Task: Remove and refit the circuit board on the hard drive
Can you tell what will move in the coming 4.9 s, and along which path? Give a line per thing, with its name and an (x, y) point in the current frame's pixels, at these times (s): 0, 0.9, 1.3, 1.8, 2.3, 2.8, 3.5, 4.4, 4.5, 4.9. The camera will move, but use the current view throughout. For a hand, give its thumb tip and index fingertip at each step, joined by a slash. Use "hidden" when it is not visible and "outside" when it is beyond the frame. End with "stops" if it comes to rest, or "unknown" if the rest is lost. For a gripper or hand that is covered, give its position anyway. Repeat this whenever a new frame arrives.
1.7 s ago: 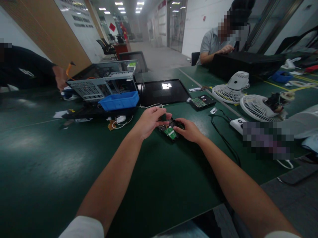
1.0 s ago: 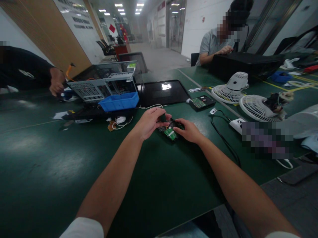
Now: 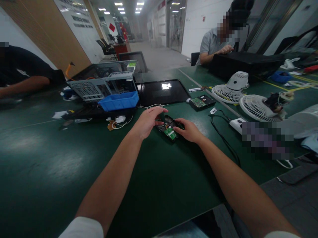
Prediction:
right hand: (174, 128)/(174, 121) (176, 126)/(174, 121) (182, 121)/(179, 119) (182, 123)/(181, 120) (182, 125)/(180, 121) stops

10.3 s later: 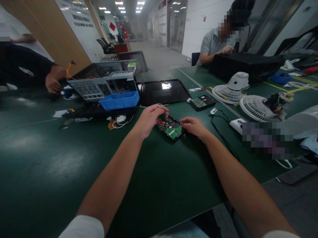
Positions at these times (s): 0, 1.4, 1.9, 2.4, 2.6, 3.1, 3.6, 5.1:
left hand: (166, 110)/(168, 110) (169, 111)/(172, 113) stops

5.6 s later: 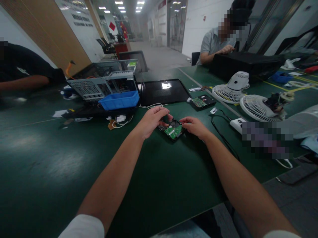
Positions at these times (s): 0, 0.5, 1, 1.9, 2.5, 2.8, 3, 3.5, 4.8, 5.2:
black hard drive with green circuit board: (171, 128) (171, 128) (171, 128) (170, 127) (168, 131) (168, 131) (168, 131) (168, 131) (162, 137) (164, 130)
dark green-handled screwdriver: (165, 119) (164, 118) (161, 112) (143, 107) (141, 124) (142, 127) (142, 127) hidden (144, 125) (151, 128)
left hand: (170, 110)/(169, 112) (170, 110)/(168, 112) (170, 110)/(168, 111) (150, 108)/(150, 108) (141, 131)/(141, 129) (142, 132)/(141, 130) (142, 131)/(141, 130) (143, 131)/(142, 130) (145, 130)/(144, 133) (154, 132)/(153, 133)
right hand: (182, 125)/(179, 122) (182, 125)/(179, 122) (182, 125)/(179, 122) (182, 122)/(180, 122) (177, 124)/(181, 133) (180, 121)/(179, 115) (176, 123)/(174, 115) (173, 123)/(171, 115) (166, 148)/(165, 119) (167, 141)/(171, 117)

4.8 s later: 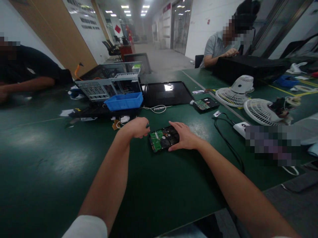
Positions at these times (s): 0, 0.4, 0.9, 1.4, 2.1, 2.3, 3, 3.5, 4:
black hard drive with green circuit board: (164, 139) (167, 131) (168, 131) (167, 132) (172, 128) (172, 129) (176, 136) stops
dark green-handled screwdriver: (148, 126) (154, 129) (156, 132) (154, 127) (154, 111) (153, 108) (159, 112) stops
left hand: (148, 131)/(147, 134) (157, 134)/(156, 135) (158, 137)/(157, 137) (158, 130)/(158, 130) (159, 114)/(162, 107) (159, 111)/(159, 103) (162, 115)/(163, 107) (162, 116)/(163, 107) (166, 112)/(166, 107)
right hand: (169, 150)/(168, 121) (170, 143)/(174, 119) (170, 143)/(174, 120) (170, 143)/(174, 120) (174, 138)/(174, 121) (173, 137)/(177, 120) (180, 124)/(180, 125) (181, 125)/(180, 127) (180, 125)/(180, 128)

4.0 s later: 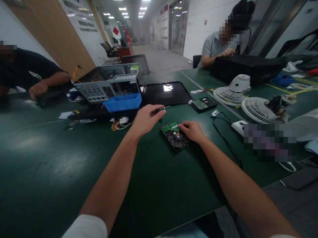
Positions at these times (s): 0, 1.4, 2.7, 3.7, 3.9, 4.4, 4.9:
dark green-handled screwdriver: (157, 114) (161, 117) stops
left hand: (164, 112)/(164, 107) (164, 111)/(165, 111) stops

